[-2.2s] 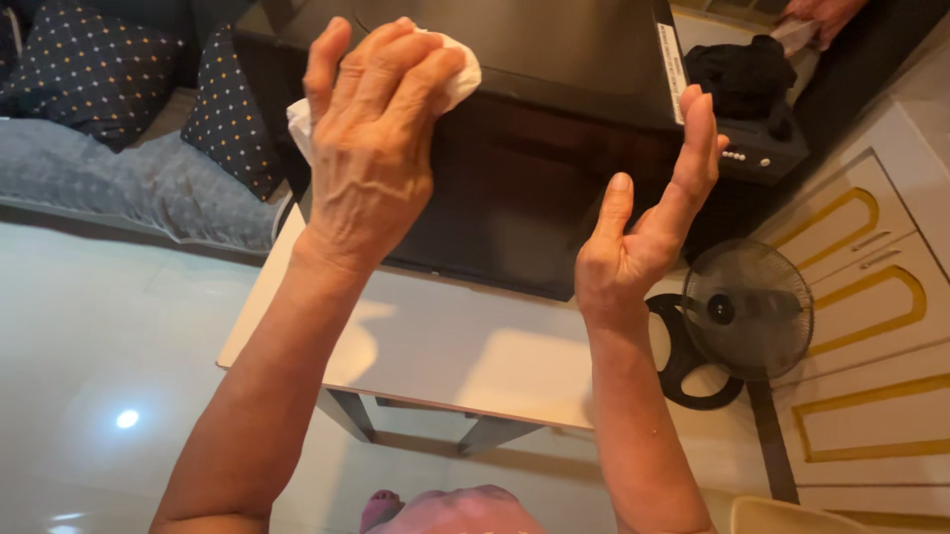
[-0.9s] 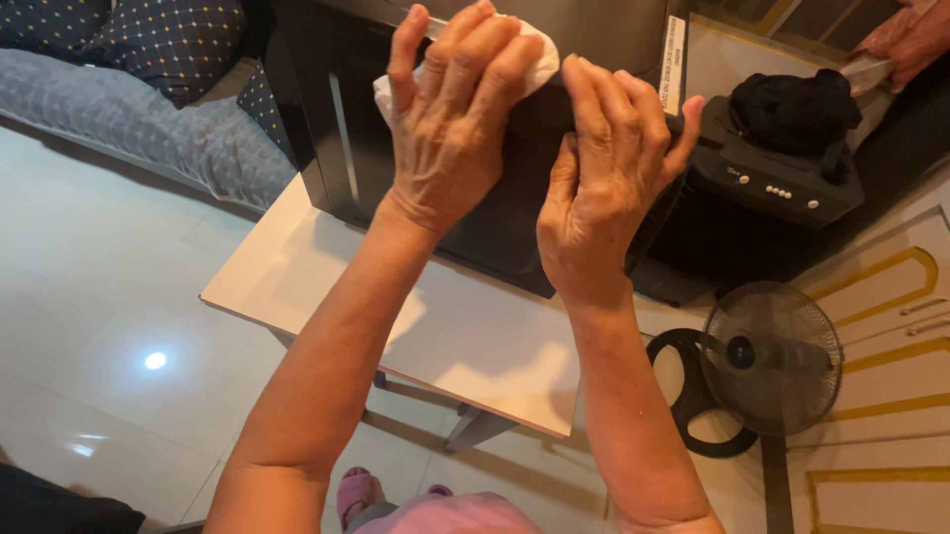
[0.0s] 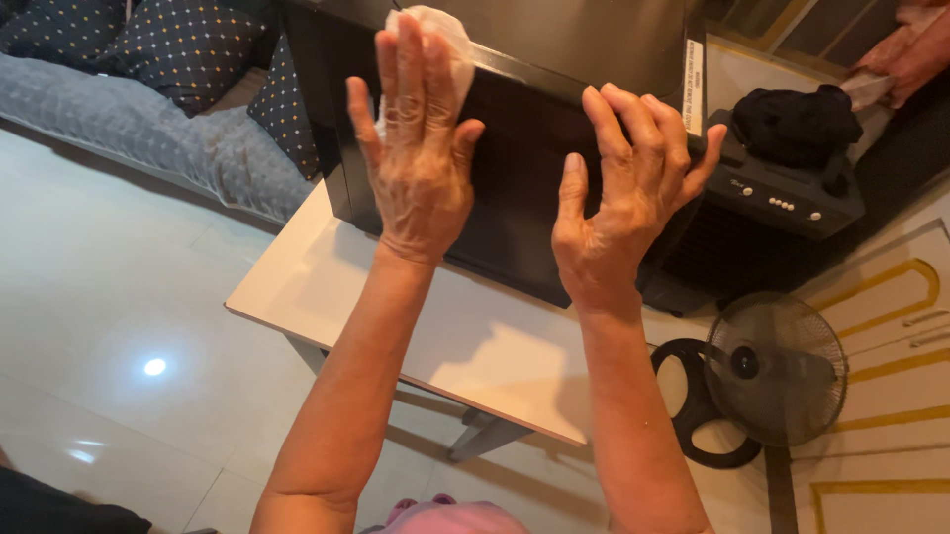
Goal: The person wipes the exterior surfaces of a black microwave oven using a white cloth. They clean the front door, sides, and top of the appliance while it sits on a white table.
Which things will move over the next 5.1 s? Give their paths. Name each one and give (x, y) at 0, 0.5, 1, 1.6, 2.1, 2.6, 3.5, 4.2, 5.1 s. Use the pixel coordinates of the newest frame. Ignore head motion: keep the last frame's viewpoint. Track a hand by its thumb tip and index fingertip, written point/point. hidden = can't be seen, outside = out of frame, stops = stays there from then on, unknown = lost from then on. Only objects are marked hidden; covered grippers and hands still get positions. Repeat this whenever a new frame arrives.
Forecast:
white cloth: (426, 62) (406, 78) (423, 95) (314, 67) (460, 101) (503, 123) (556, 197) (539, 204) (520, 237)
left hand: (474, 115)/(432, 39) (477, 132)/(424, 56) (469, 142)/(441, 71) (372, 105)/(316, 46) (501, 146)/(484, 77) (543, 169)/(547, 104) (577, 234)/(613, 190) (553, 245)/(609, 219) (535, 284)/(568, 255)
right hand: (568, 156)/(585, 95) (550, 154)/(566, 97) (553, 153)/(572, 97) (557, 164)/(576, 108) (603, 201)/(641, 148) (601, 259)/(666, 224) (606, 268)/(670, 223) (550, 284)/(614, 239) (544, 298)/(589, 259)

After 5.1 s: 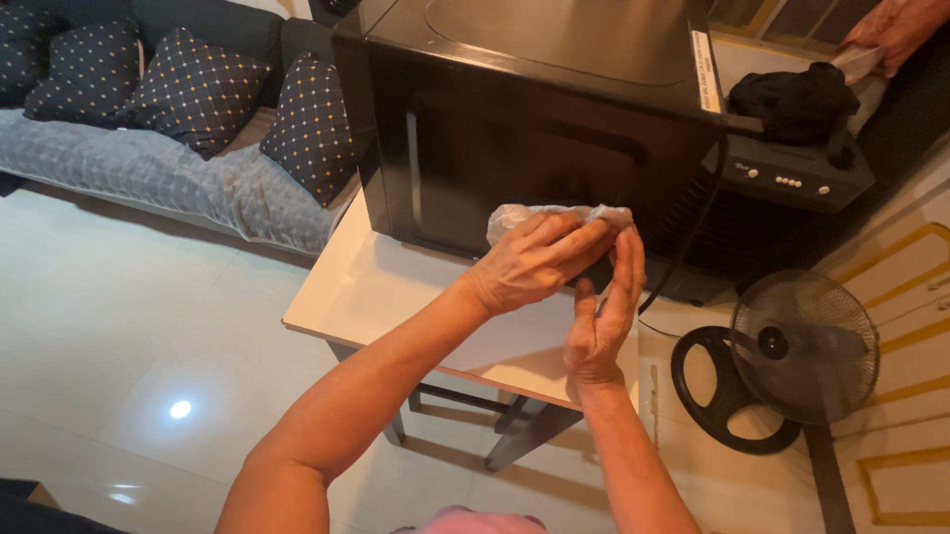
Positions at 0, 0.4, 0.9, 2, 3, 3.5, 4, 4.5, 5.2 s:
white cloth: (555, 224) (537, 239) (513, 246) (515, 244) (520, 243) (484, 234) (474, 234) (446, 195) (441, 122)
left hand: (575, 267)/(604, 234) (565, 274)/(597, 247) (546, 290)/(567, 273) (549, 281)/(569, 267) (549, 272)/(574, 252) (516, 260)/(531, 242) (505, 258)/(518, 239) (449, 203)/(459, 196) (451, 132)/(444, 96)
right hand: (585, 278)/(625, 235) (581, 280)/(608, 232) (578, 278)/(568, 251) (573, 279)/(582, 242) (585, 271)/(595, 234) (565, 269)/(562, 239) (535, 273)/(539, 227) (519, 279)/(523, 232) (541, 271)/(555, 228)

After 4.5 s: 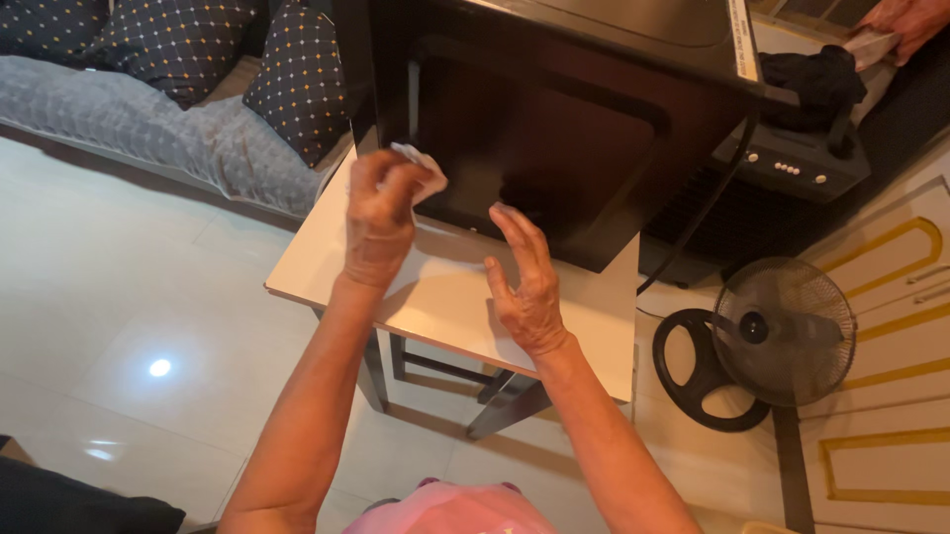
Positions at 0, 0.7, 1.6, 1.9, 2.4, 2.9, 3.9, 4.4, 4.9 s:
white cloth: (411, 174) (405, 91) (518, 100) (536, 112) (549, 156) (628, 139) (569, 220) (553, 247) (560, 254)
left hand: (414, 182)/(425, 174) (416, 104)/(409, 62) (519, 137)/(570, 88) (538, 145)/(589, 112) (566, 184)/(604, 165) (639, 183)/(688, 142) (579, 250)/(629, 229) (567, 285)/(599, 256) (587, 290)/(589, 263)
right hand: (489, 262)/(494, 213) (512, 253)/(527, 209) (572, 250)/(638, 205) (576, 254)/(645, 207) (594, 260)/(649, 205) (619, 273)/(662, 217) (686, 274)/(680, 224) (674, 270)/(670, 224) (672, 267)/(659, 224)

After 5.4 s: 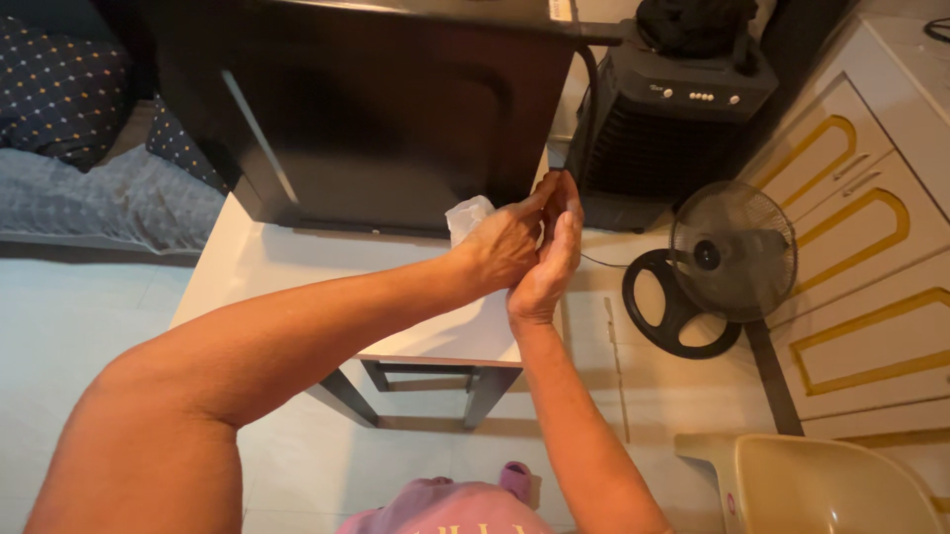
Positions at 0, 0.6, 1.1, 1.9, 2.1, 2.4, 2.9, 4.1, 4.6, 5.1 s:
white cloth: (482, 225) (483, 182) (474, 200) (441, 169) (430, 158) (412, 142) (393, 126) (438, 86) (358, 67) (314, 73)
left hand: (520, 253)/(526, 223) (533, 202)/(536, 174) (525, 218)/(528, 195) (498, 202)/(497, 175) (480, 188)/(475, 169) (476, 167)/(494, 153) (476, 160)/(493, 149) (462, 129)/(484, 73) (381, 84)/(384, 32) (325, 84)/(313, 27)
right hand: (571, 218)/(564, 174) (576, 211)/(573, 164) (576, 205)/(564, 155) (562, 193)/(543, 132) (564, 186)/(542, 123) (558, 182)/(537, 115) (547, 188)/(544, 120) (478, 173)/(497, 101) (433, 117)/(390, 43) (384, 127)/(365, 44)

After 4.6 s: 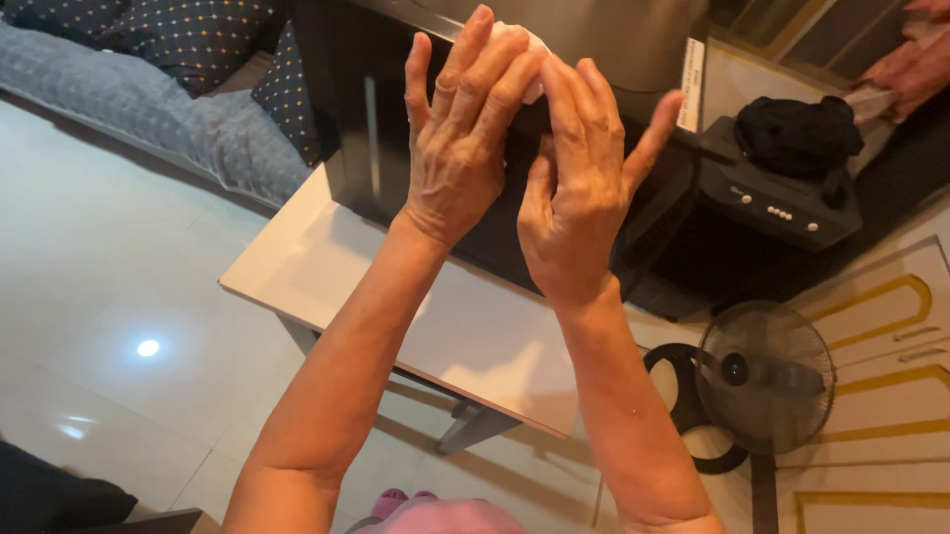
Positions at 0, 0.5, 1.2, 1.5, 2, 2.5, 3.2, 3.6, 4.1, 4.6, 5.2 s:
white cloth: (497, 71) (455, 62) (368, 54) (356, 104) (362, 109) (540, 78) (672, 97) (547, 77) (523, 55) (501, 20) outside
left hand: (509, 94)/(538, 50) (458, 76)/(475, 22) (375, 64)/(349, 5) (356, 101)/(316, 53) (403, 135)/(328, 51) (587, 78)/(619, 35) (683, 101)/(734, 79) (558, 51)/(580, 52) (500, 33)/(541, 15) (468, 19)/(522, 7) outside
right hand: (551, 141)/(549, 62) (498, 134)/(522, 54) (503, 130)/(525, 52) (509, 124)/(531, 46) (524, 129)/(529, 48) (595, 157)/(637, 91) (675, 241)/(709, 190) (676, 230)/(693, 188) (646, 217)/(659, 177) (617, 141)/(626, 97) (586, 20)/outside

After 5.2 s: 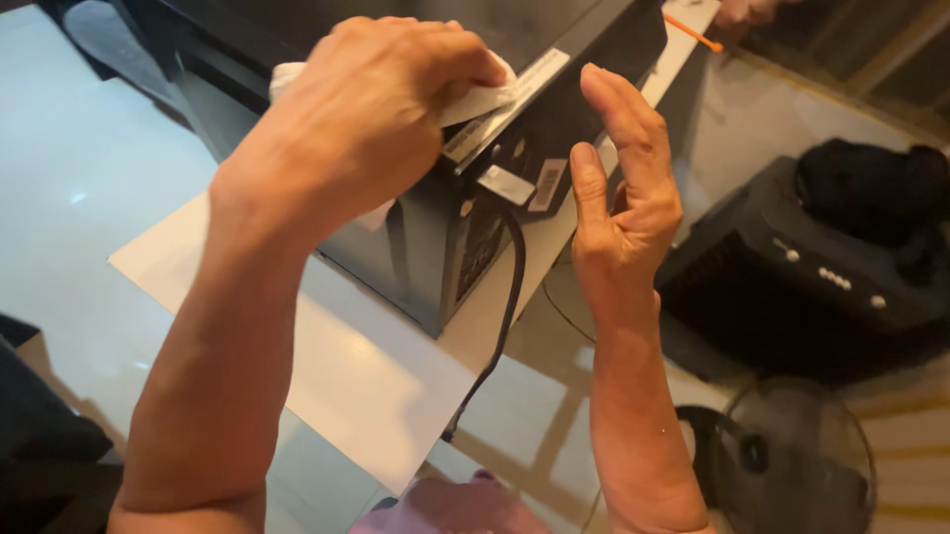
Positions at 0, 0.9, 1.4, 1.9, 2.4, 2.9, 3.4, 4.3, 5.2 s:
white cloth: (416, 107) (438, 57) (429, 29) (464, 89) (423, 52) (411, 58) (422, 88) (250, 18) outside
left hand: (431, 100)/(498, 71) (460, 54)/(480, 26) (451, 48)/(454, 22) (496, 86)/(498, 73) (452, 66)/(446, 34) (427, 65)/(419, 60) (453, 76)/(462, 41) (264, 14)/outside outside
right hand: (575, 148)/(586, 94) (513, 69)/outside (520, 60)/outside (514, 48)/outside (487, 50)/outside (485, 51)/outside (482, 56)/(458, 4) (355, 84)/(333, 32) (341, 83)/(321, 32)

